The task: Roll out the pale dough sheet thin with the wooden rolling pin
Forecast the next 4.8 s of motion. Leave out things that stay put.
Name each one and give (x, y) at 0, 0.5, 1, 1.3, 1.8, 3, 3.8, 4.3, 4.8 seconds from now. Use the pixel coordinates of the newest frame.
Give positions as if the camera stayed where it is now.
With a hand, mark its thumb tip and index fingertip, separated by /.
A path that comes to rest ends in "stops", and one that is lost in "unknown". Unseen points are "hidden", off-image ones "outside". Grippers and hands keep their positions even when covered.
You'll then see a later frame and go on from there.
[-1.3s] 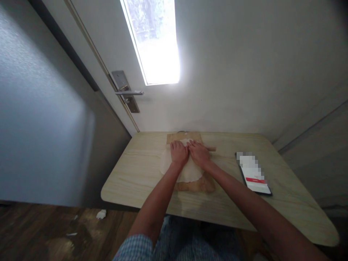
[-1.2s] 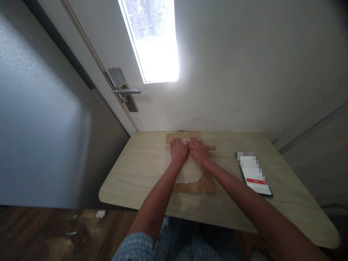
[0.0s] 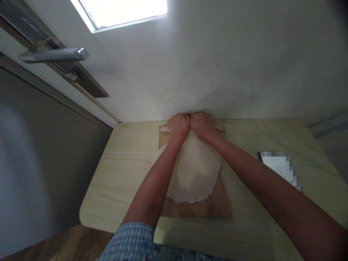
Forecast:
wooden rolling pin: (192, 130) (193, 137) (199, 153) (205, 165) (195, 164) (181, 153) (185, 148) (182, 156) (182, 164)
pale dough sheet: (190, 168) (190, 168) (185, 173) (189, 178) (191, 180) (187, 173) stops
wooden cutting board: (192, 171) (192, 171) (189, 178) (189, 181) (189, 175) stops
left hand: (186, 116)/(184, 121) (187, 132)/(183, 130) (199, 177)/(191, 158) (192, 187)/(197, 169) (184, 193)/(183, 178) (175, 145)/(172, 133) (173, 131)/(172, 132) (175, 151)/(173, 147) (176, 164)/(171, 153)
right hand: (189, 118)/(191, 122) (190, 133)/(190, 131) (197, 153)/(201, 148) (206, 172)/(211, 167) (200, 171)/(198, 163) (184, 145)/(182, 134) (182, 131)/(183, 124) (184, 151)/(185, 144) (184, 165)/(183, 153)

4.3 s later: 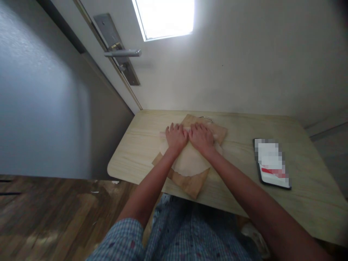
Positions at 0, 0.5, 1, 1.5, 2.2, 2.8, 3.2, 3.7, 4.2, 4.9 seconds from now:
wooden rolling pin: (189, 135) (189, 140) (189, 136) (189, 133) (189, 126) (192, 122) (189, 124) (186, 132) (186, 133) (188, 125)
left hand: (184, 130)/(183, 128) (184, 138)/(180, 131) (185, 131)/(182, 126) (185, 122)/(182, 125) (186, 112)/(182, 116) (184, 108)/(182, 111) (183, 112)/(181, 115) (181, 129)/(179, 127) (182, 131)/(178, 126) (183, 117)/(181, 120)
right hand: (191, 130)/(192, 127) (190, 139)/(190, 133) (190, 133)/(190, 127) (191, 123)/(192, 116) (190, 112)/(193, 112) (190, 105)/(192, 109) (190, 111)/(192, 114) (187, 127)/(190, 126) (187, 130)/(189, 126) (190, 116)/(191, 116)

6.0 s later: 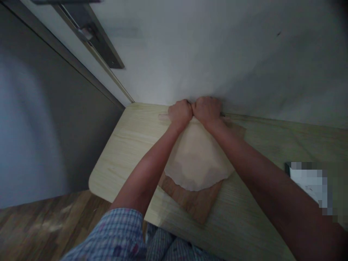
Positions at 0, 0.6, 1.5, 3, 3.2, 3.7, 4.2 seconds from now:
wooden rolling pin: (194, 121) (193, 133) (194, 144) (198, 123) (199, 123) (197, 129) (194, 145)
left hand: (188, 103)/(186, 108) (187, 131)/(183, 128) (190, 147)/(183, 137) (197, 103)/(193, 107) (196, 102)/(193, 107) (195, 118)/(190, 114) (192, 145)/(183, 136)

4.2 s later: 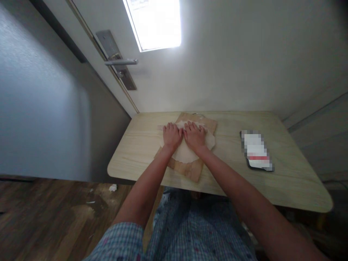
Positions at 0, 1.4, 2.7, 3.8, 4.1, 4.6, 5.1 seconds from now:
wooden rolling pin: (183, 129) (183, 122) (183, 118) (181, 127) (182, 129) (183, 139) (183, 140)
left hand: (181, 129)/(176, 126) (182, 114)/(180, 118) (180, 108)/(179, 114) (183, 128)/(178, 123) (183, 134)/(178, 126) (172, 137)/(172, 129) (173, 133)/(171, 130)
right hand: (185, 131)/(184, 125) (185, 117)/(184, 116) (185, 111)/(186, 115) (186, 129)/(184, 123) (187, 135)/(185, 127) (197, 139)/(191, 130) (191, 133)/(191, 125)

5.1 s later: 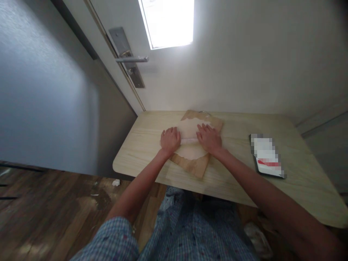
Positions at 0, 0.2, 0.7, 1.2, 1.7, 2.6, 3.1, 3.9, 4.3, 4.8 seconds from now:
wooden rolling pin: (189, 141) (189, 139) (188, 135) (189, 133) (188, 136) (188, 141) (188, 135) (189, 132) (188, 134) (187, 140)
left hand: (179, 133)/(178, 130) (179, 131)/(178, 129) (179, 121)/(178, 123) (178, 117)/(177, 121) (181, 126)/(177, 120) (180, 137)/(178, 129) (181, 126)/(178, 120) (180, 119)/(179, 117) (181, 124)/(179, 119) (181, 135)/(179, 128)
right hand: (198, 133)/(198, 126) (198, 132)/(198, 124) (195, 124)/(197, 116) (195, 118)/(198, 117) (194, 127)/(195, 121) (195, 137)/(194, 130) (195, 126)/(196, 120) (193, 120)/(195, 115) (191, 126)/(193, 120) (193, 135)/(191, 129)

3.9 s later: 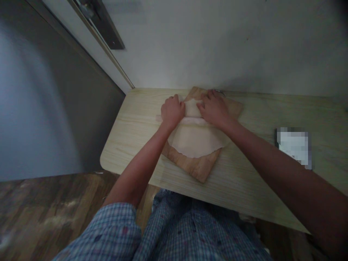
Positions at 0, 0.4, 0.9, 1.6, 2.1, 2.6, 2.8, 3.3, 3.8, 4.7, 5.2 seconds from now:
wooden rolling pin: (191, 121) (190, 125) (189, 134) (189, 144) (189, 141) (189, 128) (190, 125) (191, 121) (190, 124) (188, 143) (189, 151)
left hand: (181, 102)/(178, 99) (182, 111)/(179, 103) (181, 128)/(179, 116) (179, 147)/(177, 132) (179, 140)/(177, 128) (184, 115)/(178, 107) (184, 107)/(179, 103) (184, 96)/(181, 102) (183, 104)/(180, 107) (178, 144)/(180, 133) (177, 161)/(179, 146)
right hand: (198, 104)/(201, 97) (195, 113)/(198, 104) (197, 129)/(196, 118) (196, 149)/(195, 134) (195, 143)/(195, 130) (194, 118)/(197, 108) (195, 110)/(198, 104) (194, 102)/(196, 100) (192, 109)/(195, 100) (191, 147)/(191, 135) (192, 164)/(191, 146)

